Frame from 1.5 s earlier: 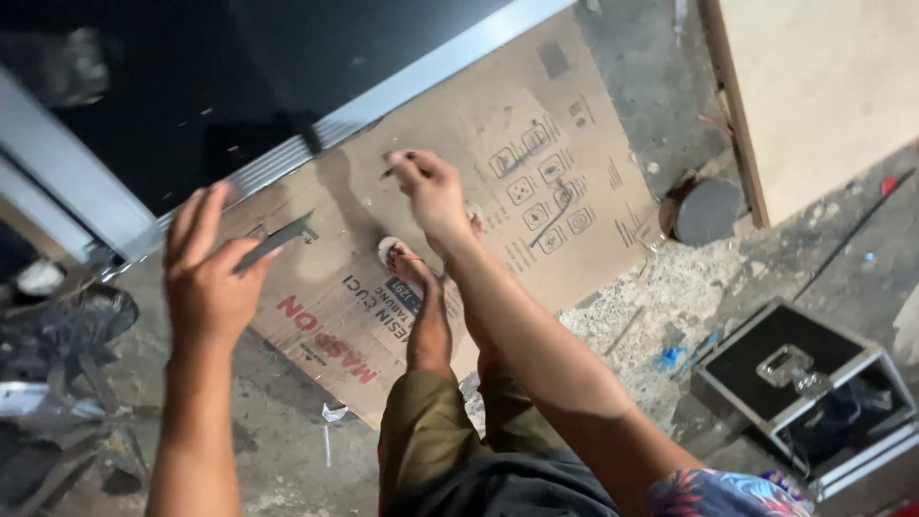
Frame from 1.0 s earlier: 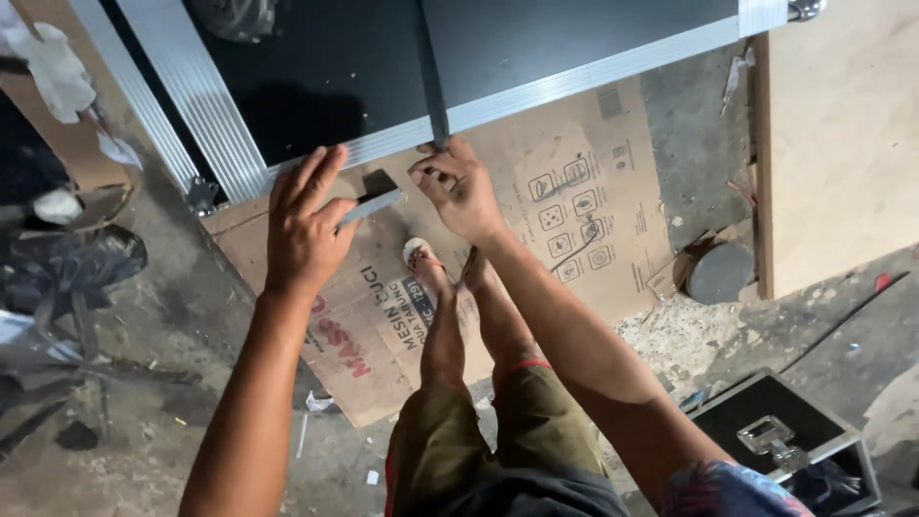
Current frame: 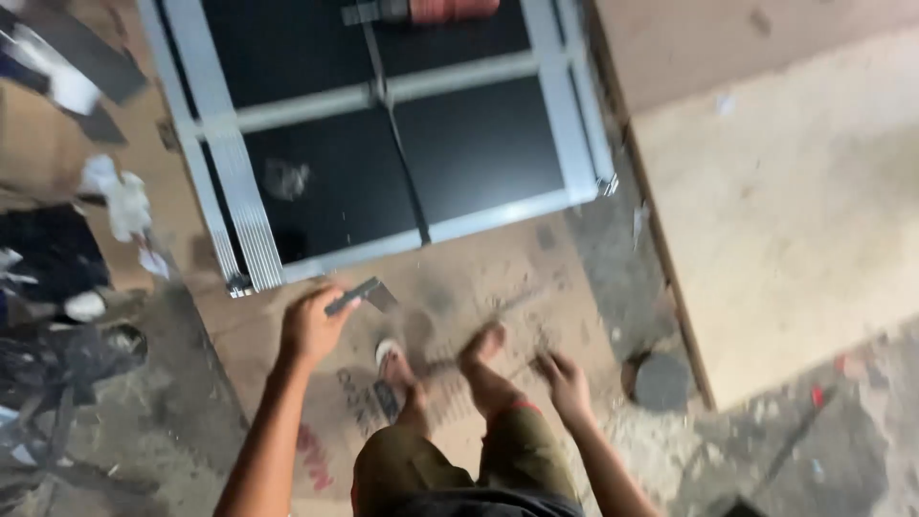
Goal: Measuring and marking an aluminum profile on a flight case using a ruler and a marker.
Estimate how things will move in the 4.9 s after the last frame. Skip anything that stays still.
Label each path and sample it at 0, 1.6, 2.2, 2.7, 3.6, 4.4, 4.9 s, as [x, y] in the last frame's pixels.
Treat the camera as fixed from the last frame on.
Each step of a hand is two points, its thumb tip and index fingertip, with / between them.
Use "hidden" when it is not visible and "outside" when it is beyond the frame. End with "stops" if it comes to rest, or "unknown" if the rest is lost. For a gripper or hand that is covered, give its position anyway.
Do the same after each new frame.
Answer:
metal try square: [362, 293] [456, 162] stops
left hand: [355, 299]/[342, 303] [522, 223]/[500, 257] [644, 190]/[642, 200] [583, 230]/[572, 222] [571, 261]/[564, 258] [548, 231]/[538, 226] [559, 235]/[549, 244]
right hand: [542, 354]/[535, 358] outside/[738, 4] outside/[730, 6] [719, 15]/[718, 32] [707, 61]/[687, 71] [745, 86]/[731, 103] [728, 75]/[716, 89]

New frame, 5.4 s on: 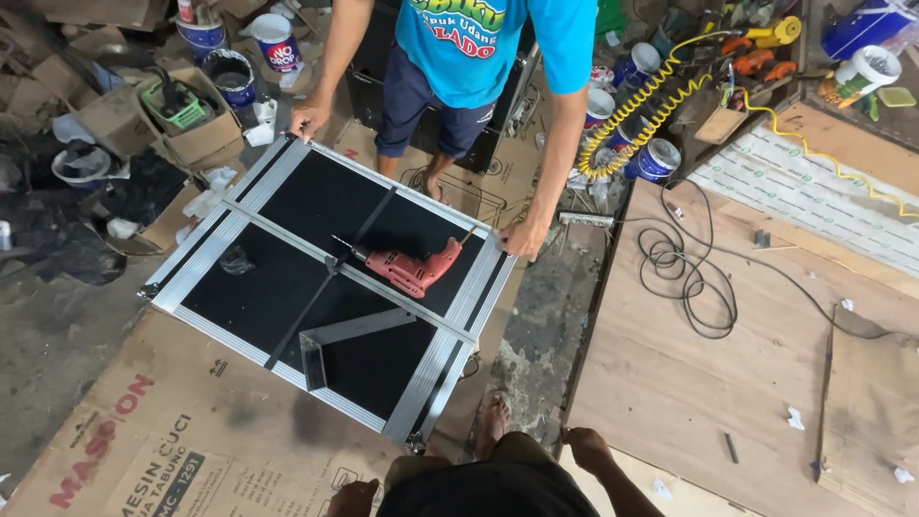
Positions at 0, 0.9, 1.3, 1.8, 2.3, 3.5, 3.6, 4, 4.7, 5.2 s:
left hand: [382, 480]/[381, 488] [299, 498]/[311, 503] [221, 343]/[206, 326] [229, 285]/[211, 301] [226, 290]/[220, 293] stops
right hand: [570, 438]/[560, 442] [517, 391]/[524, 404] [431, 387]/[459, 407] [448, 391]/[452, 410] stops

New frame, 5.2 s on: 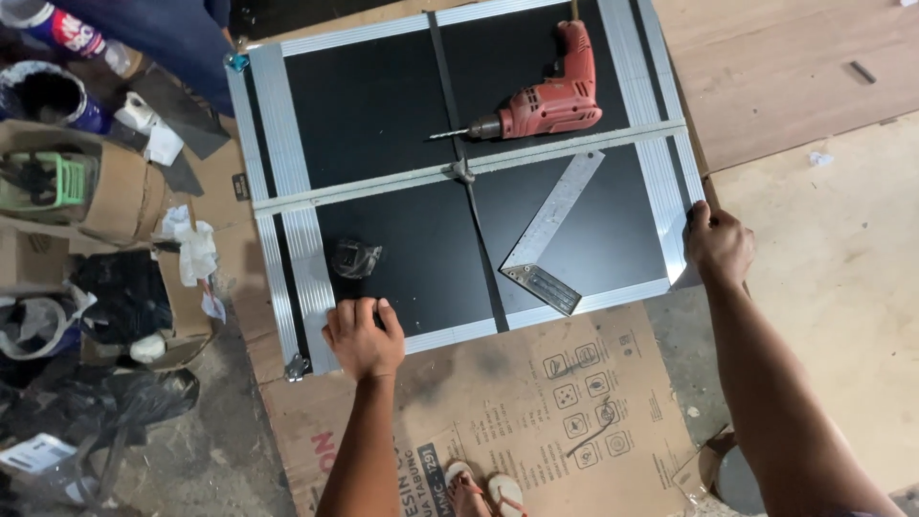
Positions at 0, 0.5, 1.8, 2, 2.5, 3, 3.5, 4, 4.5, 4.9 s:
left hand: [381, 301]/[378, 312] [423, 319]/[389, 302] [426, 339]/[409, 296] [433, 337]/[411, 291] [432, 343]/[410, 287] [448, 336]/[436, 291] [446, 339]/[439, 291] [452, 341]/[435, 287] [447, 352]/[450, 330] [479, 340]/[444, 336]
right hand: [697, 203]/[700, 223] [706, 199]/[699, 227] [711, 203]/[702, 233] [700, 205]/[702, 233] [698, 199]/[695, 219] [703, 205]/[706, 230] [708, 204]/[700, 228] [711, 204]/[703, 230] [710, 208]/[705, 233] [715, 200]/[707, 228]

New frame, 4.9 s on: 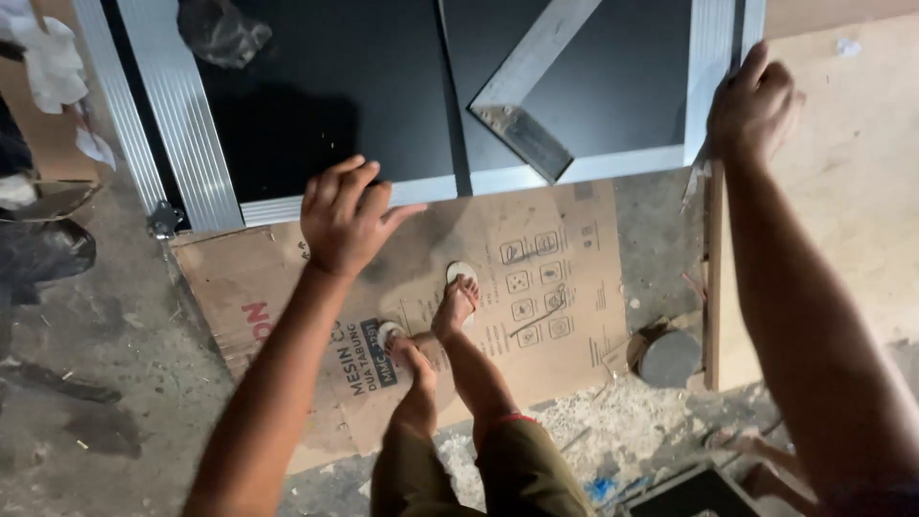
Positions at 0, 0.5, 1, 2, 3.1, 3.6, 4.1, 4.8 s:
left hand: [428, 204]/[380, 195] [426, 202]/[373, 200] [407, 210]/[388, 194] [495, 220]/[457, 189] [579, 177]/[547, 91] [584, 181]/[562, 97] [583, 192]/[579, 105] [557, 193]/[552, 128]
right hand: [767, 43]/[736, 88] [751, 75]/[766, 69] [750, 87]/[759, 89] [737, 97]/[730, 112] [775, 55]/[743, 98] [778, 54]/[744, 98] [764, 60]/[742, 101] [776, 61]/[744, 104]

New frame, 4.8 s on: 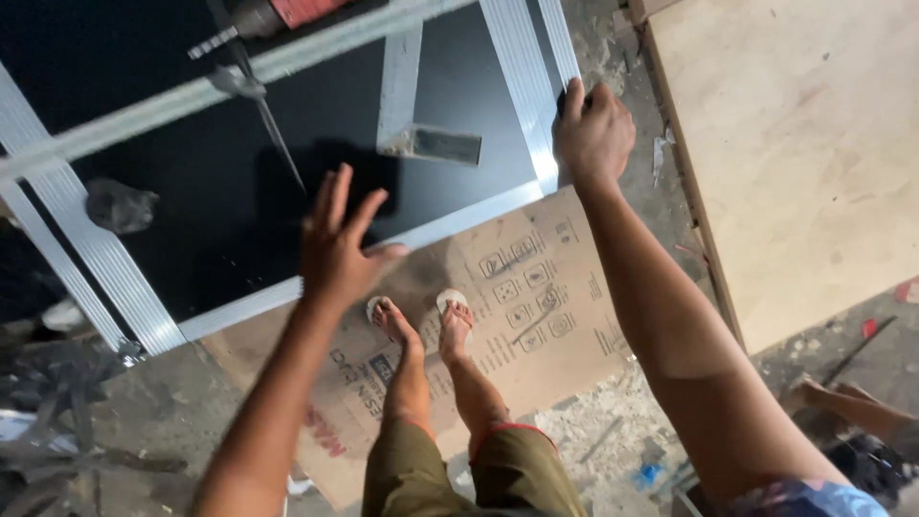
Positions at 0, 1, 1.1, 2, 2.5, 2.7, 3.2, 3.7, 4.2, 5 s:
black tape measure: [121, 207] [121, 207] [121, 207] [121, 207] [121, 207] [121, 207] [121, 207] [121, 207] [121, 207] [215, 330]
left hand: [411, 245]/[388, 192] [463, 230]/[437, 237] [466, 230]/[449, 230] [451, 236]/[419, 242] [320, 295]/[302, 260] [313, 292]/[298, 258] [314, 291]/[293, 258] [305, 291]/[288, 259] [146, 349]/[161, 366] [143, 335]/[161, 308]
right hand: [577, 78]/[575, 116] [578, 85]/[578, 117] [578, 85]/[575, 110] [579, 88]/[580, 112] [575, 86]/[579, 117] [572, 84]/[576, 113] [569, 84]/[574, 116] [471, 136]/[488, 97] [377, 149]/[391, 127] [190, 356]/[191, 315]

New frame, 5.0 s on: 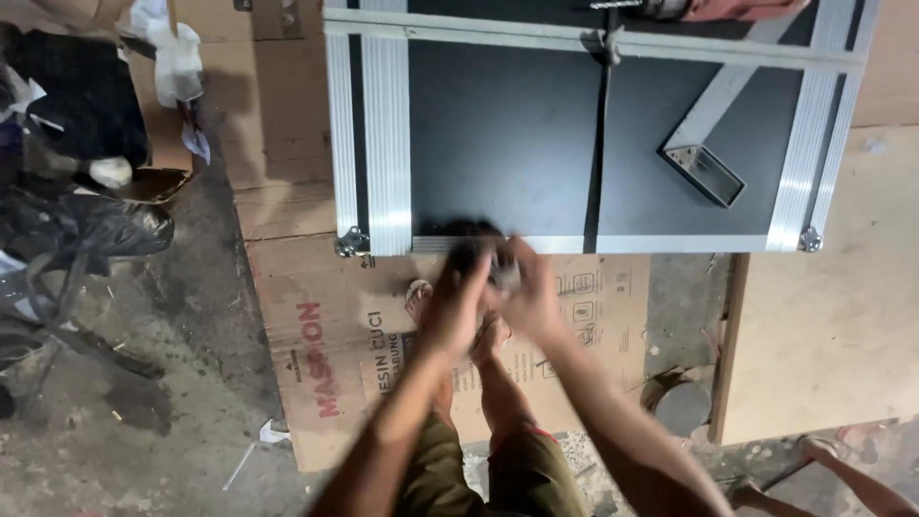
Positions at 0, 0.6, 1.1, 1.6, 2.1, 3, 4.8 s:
black tape measure: [480, 266] [492, 342] [617, 275] [660, 269] [685, 243] [392, 231] [476, 276]
left hand: [490, 249]/[440, 225] [470, 347]/[448, 341] [392, 250]/[387, 259] [382, 251]/[379, 255] [363, 255]/[352, 258] [376, 252]/[371, 251] [386, 249]/[384, 255]
right hand: [467, 281]/[479, 244] [483, 371]/[482, 326] [606, 298]/[617, 265] [652, 286]/[655, 249] [839, 248]/[853, 233] [420, 251]/[423, 220] [444, 311]/[432, 310]

